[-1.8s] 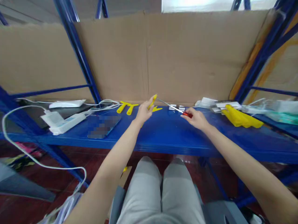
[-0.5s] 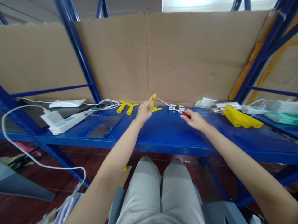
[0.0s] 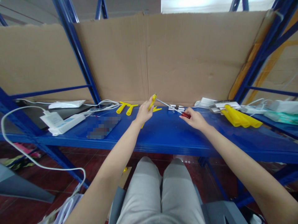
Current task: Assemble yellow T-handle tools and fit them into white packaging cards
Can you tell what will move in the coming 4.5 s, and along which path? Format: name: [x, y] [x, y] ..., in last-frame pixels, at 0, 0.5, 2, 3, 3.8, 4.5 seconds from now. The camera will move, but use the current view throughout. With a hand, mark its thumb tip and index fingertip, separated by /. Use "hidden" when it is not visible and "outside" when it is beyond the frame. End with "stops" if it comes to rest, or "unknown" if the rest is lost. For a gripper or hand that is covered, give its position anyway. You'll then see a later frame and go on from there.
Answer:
yellow T-handle tool: [151, 106] [151, 106] [151, 106] [151, 105] [155, 117] [149, 123]
red-handled screwdriver: [182, 113] [181, 114] [181, 114] [181, 117] [184, 120] [193, 119]
left hand: [153, 106]/[155, 97] [154, 105]/[155, 96] [153, 105]/[155, 95] [153, 105]/[154, 95] [153, 120]/[155, 115] [153, 121]/[154, 116]
right hand: [180, 116]/[184, 114] [180, 116]/[184, 114] [179, 118]/[183, 117] [180, 119]/[183, 118] [185, 122]/[186, 122] [195, 121]/[196, 121]

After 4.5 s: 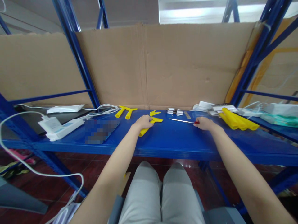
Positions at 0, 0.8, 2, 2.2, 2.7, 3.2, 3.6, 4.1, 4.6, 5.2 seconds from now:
yellow T-handle tool: [148, 127] [156, 125] stops
white and black packaging card: hidden hidden hidden hidden hidden [169, 101] [163, 107] [163, 108] [160, 112] [163, 108]
left hand: [152, 124]/[153, 120] [157, 120]/[156, 121] [148, 119]/[151, 119] [149, 119]/[151, 119] [149, 119]/[151, 119] [150, 118]/[153, 120] [158, 113]/[154, 120] [162, 99]/[162, 111] [159, 108]/[158, 115] [154, 106]/[154, 108]
right hand: [194, 124]/[195, 124] [192, 121]/[193, 121] [172, 111]/[167, 107] [173, 111]/[168, 109] [171, 107]/[171, 109] [174, 101]/[173, 101] [167, 106]/[167, 106] [165, 111]/[163, 110] [162, 115]/[158, 114] [174, 104]/[173, 101]

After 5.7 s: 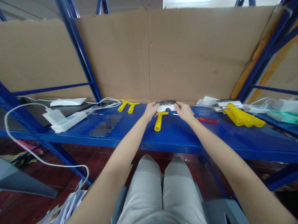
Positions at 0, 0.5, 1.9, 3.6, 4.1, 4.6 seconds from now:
yellow T-handle tool: [159, 121] [159, 121] [159, 121] [149, 109] [144, 107] hidden
left hand: [159, 104]/[160, 107] [159, 105]/[160, 107] [158, 109]/[158, 111] [147, 103]/[149, 105] [140, 103]/[141, 104] unknown
right hand: [175, 104]/[174, 103] [173, 103]/[173, 103] [178, 101]/[180, 107] [175, 104]/[176, 107] [174, 106]/[175, 108] [173, 106]/[174, 109]

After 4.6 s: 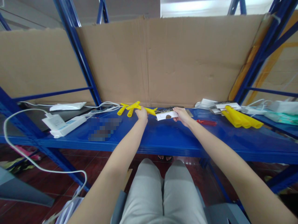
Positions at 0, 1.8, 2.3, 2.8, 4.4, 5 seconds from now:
white and black packaging card: [166, 114] [163, 114] [164, 112] [165, 112] [166, 109] [166, 108]

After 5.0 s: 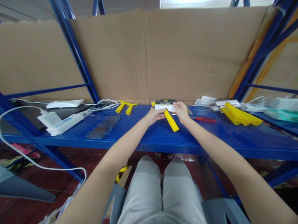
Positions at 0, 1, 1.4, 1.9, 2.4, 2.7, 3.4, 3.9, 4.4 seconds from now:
yellow T-handle tool: [170, 118] [163, 117] [160, 116] [160, 118] [164, 121] [163, 119] [164, 120] [163, 119] [163, 117]
left hand: [167, 110]/[165, 106] [165, 109]/[167, 108] [165, 108]/[165, 107] [166, 110]/[167, 110] [169, 112]/[169, 111] [169, 111]/[166, 107] [168, 112]/[164, 100] [167, 111]/[160, 101] [165, 109]/[155, 100]
right hand: [172, 101]/[174, 106] [173, 101]/[176, 105] [174, 101]/[176, 105] [175, 101]/[178, 105] [177, 102]/[179, 105] [180, 103]/[181, 105] [178, 104]/[180, 101] [173, 104]/[175, 102] [167, 108]/[166, 103]

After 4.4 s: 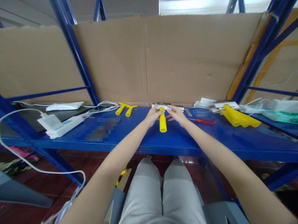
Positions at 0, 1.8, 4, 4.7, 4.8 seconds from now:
yellow T-handle tool: [162, 119] hidden hidden [211, 117] [211, 117]
white and black packaging card: [162, 106] hidden hidden [198, 108] [198, 108]
left hand: [164, 111]/[155, 102] [167, 120]/[169, 104] [165, 121]/[169, 108] [158, 116]/[162, 113] [157, 115]/[160, 113]

